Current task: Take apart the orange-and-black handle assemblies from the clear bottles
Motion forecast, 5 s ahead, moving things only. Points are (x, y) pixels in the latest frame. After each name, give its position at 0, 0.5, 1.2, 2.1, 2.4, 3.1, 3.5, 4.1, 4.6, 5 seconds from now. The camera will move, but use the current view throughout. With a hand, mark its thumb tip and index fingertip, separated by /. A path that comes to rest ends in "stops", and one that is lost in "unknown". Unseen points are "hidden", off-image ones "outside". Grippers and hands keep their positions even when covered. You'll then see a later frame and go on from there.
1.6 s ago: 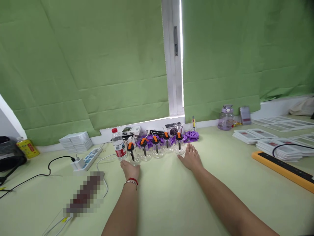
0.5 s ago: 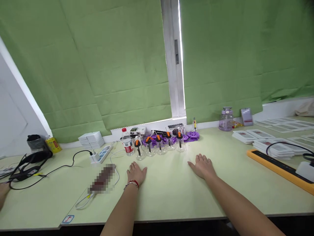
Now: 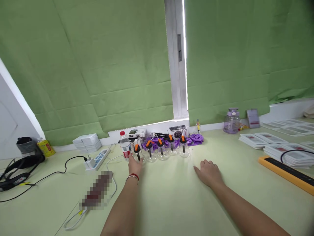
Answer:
clear plastic bottle: (139, 157) (141, 168) (157, 189) (156, 191) (156, 191) (156, 190) (153, 185) (153, 185) (161, 179) (168, 177)
black pump head with metal spout: (137, 149) (130, 160) (154, 169) (155, 169) (156, 169) (156, 169) (149, 165) (149, 165) (147, 164) (153, 170)
orange lever handle: (136, 147) (136, 155) (162, 168) (163, 170) (163, 170) (163, 170) (155, 164) (156, 165) (152, 158) (156, 161)
black pump tube: (138, 156) (139, 167) (156, 185) (155, 186) (155, 186) (156, 186) (151, 180) (152, 181) (158, 176) (164, 176)
left hand: (142, 157)/(132, 152) (137, 160)/(137, 159) (155, 176)/(156, 167) (155, 166)/(157, 171) (156, 166)/(157, 171) (156, 166)/(158, 172) (148, 163)/(151, 169) (148, 162)/(153, 168) (145, 162)/(150, 164) (153, 164)/(154, 171)
right hand: (196, 166)/(202, 166) (197, 165)/(200, 168) (171, 158)/(172, 166) (173, 163)/(174, 168) (172, 164)/(173, 167) (172, 163)/(175, 167) (173, 169)/(172, 169) (171, 167)/(171, 167) (166, 173)/(162, 174) (171, 184)/(168, 172)

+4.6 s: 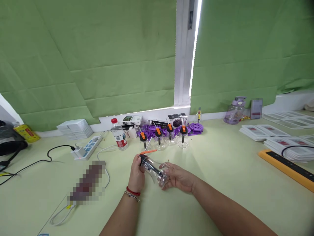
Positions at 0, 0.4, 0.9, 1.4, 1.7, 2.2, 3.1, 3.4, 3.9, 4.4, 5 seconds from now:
clear plastic bottle: (158, 175) (166, 173) (168, 174) (170, 171) (173, 172) (206, 148) (209, 147) stops
black pump head with metal spout: (143, 161) (150, 167) (151, 167) (153, 168) (152, 168) (149, 166) (155, 170) (158, 175) (161, 175) stops
orange lever handle: (149, 152) (154, 155) (154, 155) (156, 155) (154, 155) (149, 154) (157, 158) (161, 184) (163, 189) stops
black pump tube: (155, 171) (162, 172) (164, 171) (167, 170) (166, 168) (160, 164) (167, 169) (168, 173) stops
left hand: (141, 156)/(146, 158) (150, 158)/(151, 165) (149, 159)/(151, 165) (152, 160)/(154, 166) (150, 158)/(152, 165) (147, 156)/(149, 164) (153, 159)/(155, 167) (160, 163)/(161, 167) (162, 162)/(163, 171) stops
right hand: (165, 170)/(160, 169) (170, 181)/(166, 167) (178, 184)/(171, 163) (176, 182)/(171, 161) (178, 178)/(172, 163) (203, 155)/(211, 147) (170, 171)/(165, 172) (172, 172)/(168, 173) (170, 176)/(169, 169) stops

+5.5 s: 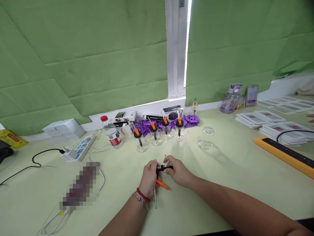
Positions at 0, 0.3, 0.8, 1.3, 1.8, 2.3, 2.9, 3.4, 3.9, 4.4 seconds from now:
black pump head with metal spout: (158, 170) (157, 170) (157, 170) (158, 170) (158, 170) (157, 170) (151, 164) (148, 164) stops
orange lever handle: (162, 184) (162, 184) (162, 184) (162, 184) (162, 184) (161, 183) (158, 179) (153, 177) stops
black pump tube: (167, 168) (167, 167) (167, 167) (167, 167) (167, 167) (167, 167) (167, 163) (176, 159) (177, 162) (178, 158)
left hand: (157, 160)/(160, 166) (157, 160)/(160, 165) (157, 160)/(159, 165) (157, 159)/(160, 166) (157, 159)/(159, 166) (157, 158)/(159, 165) (162, 164)/(158, 162) (155, 160)/(151, 161) stops
right hand: (166, 170)/(165, 166) (166, 170)/(165, 166) (166, 170)/(166, 166) (166, 170)/(165, 166) (166, 170)/(165, 166) (167, 169)/(166, 164) (166, 165)/(166, 165) (175, 160)/(176, 161) (170, 184)/(171, 188) (168, 161)/(168, 159)

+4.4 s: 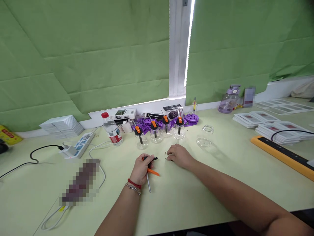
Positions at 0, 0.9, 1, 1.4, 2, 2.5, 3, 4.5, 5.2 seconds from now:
black pump head with metal spout: (148, 161) (149, 161) (149, 161) (149, 161) (149, 161) (149, 161) (150, 161) (152, 162) (159, 166)
orange lever handle: (153, 172) (154, 172) (154, 172) (154, 172) (154, 172) (154, 172) (154, 173) (156, 172) (159, 177)
black pump tube: (178, 155) (180, 149) (180, 149) (183, 146) (184, 148) (173, 157) (172, 157) (176, 152) (178, 153)
left hand: (155, 154)/(151, 158) (156, 155)/(152, 158) (156, 155)/(152, 158) (157, 155)/(153, 158) (157, 155)/(153, 158) (157, 156)/(153, 158) (157, 156)/(153, 159) (156, 153)/(155, 158) (163, 161)/(163, 162)
right hand: (168, 158)/(168, 156) (182, 147)/(183, 148) (183, 147)/(183, 147) (186, 145)/(185, 144) (188, 148)/(187, 147) (179, 158)/(178, 157) (171, 151)/(169, 152) (172, 155)/(170, 149) (164, 166)/(166, 170)

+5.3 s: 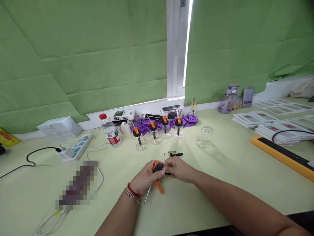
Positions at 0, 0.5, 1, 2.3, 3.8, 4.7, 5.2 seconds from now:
black pump head with metal spout: (159, 168) (165, 179) (166, 184) (164, 144) (121, 171) stops
orange lever handle: (158, 184) (157, 194) (156, 198) (140, 166) (141, 159) stops
metal piston rod: hidden (162, 169) (160, 172) (155, 158) stops
clear plastic bottle: (140, 142) (140, 142) (140, 142) (140, 142) (140, 142) (175, 193) (179, 190)
orange-and-black pump assembly: (137, 132) (137, 132) (137, 132) (137, 132) (137, 132) (153, 191) (154, 187)
left hand: (165, 170)/(164, 166) (169, 180)/(170, 185) (173, 192)/(170, 196) (141, 157)/(141, 161) (140, 134)/(136, 127) (150, 179)/(144, 170) (151, 178)/(145, 169)
right hand: (162, 168)/(166, 172) (161, 167)/(165, 169) (158, 167)/(163, 171) (165, 146)/(167, 148) (180, 158)/(178, 154) (187, 197)/(175, 178) (183, 183)/(174, 172)

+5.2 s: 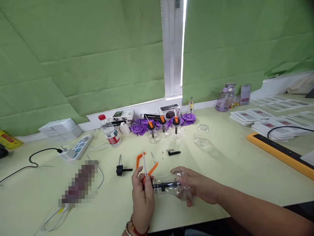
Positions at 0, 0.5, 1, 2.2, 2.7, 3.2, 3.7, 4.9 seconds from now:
clear plastic bottle: (176, 186) (186, 173) (220, 149) (216, 145) stops
orange-and-black pump assembly: (151, 184) (147, 177) (151, 176) (157, 170) stops
left hand: (149, 176)/(143, 167) (142, 166)/(139, 164) (151, 168)/(144, 163) (158, 160)/(159, 166) (161, 162)/(159, 167) (161, 164)/(158, 166) (157, 160)/(158, 164) (158, 157)/(159, 163)
right hand: (179, 180)/(171, 170) (195, 178)/(193, 175) (215, 157)/(223, 146) (172, 166)/(173, 175) (171, 166)/(175, 175) (171, 169)/(171, 172) (172, 167)/(169, 169) (172, 166)/(168, 164)

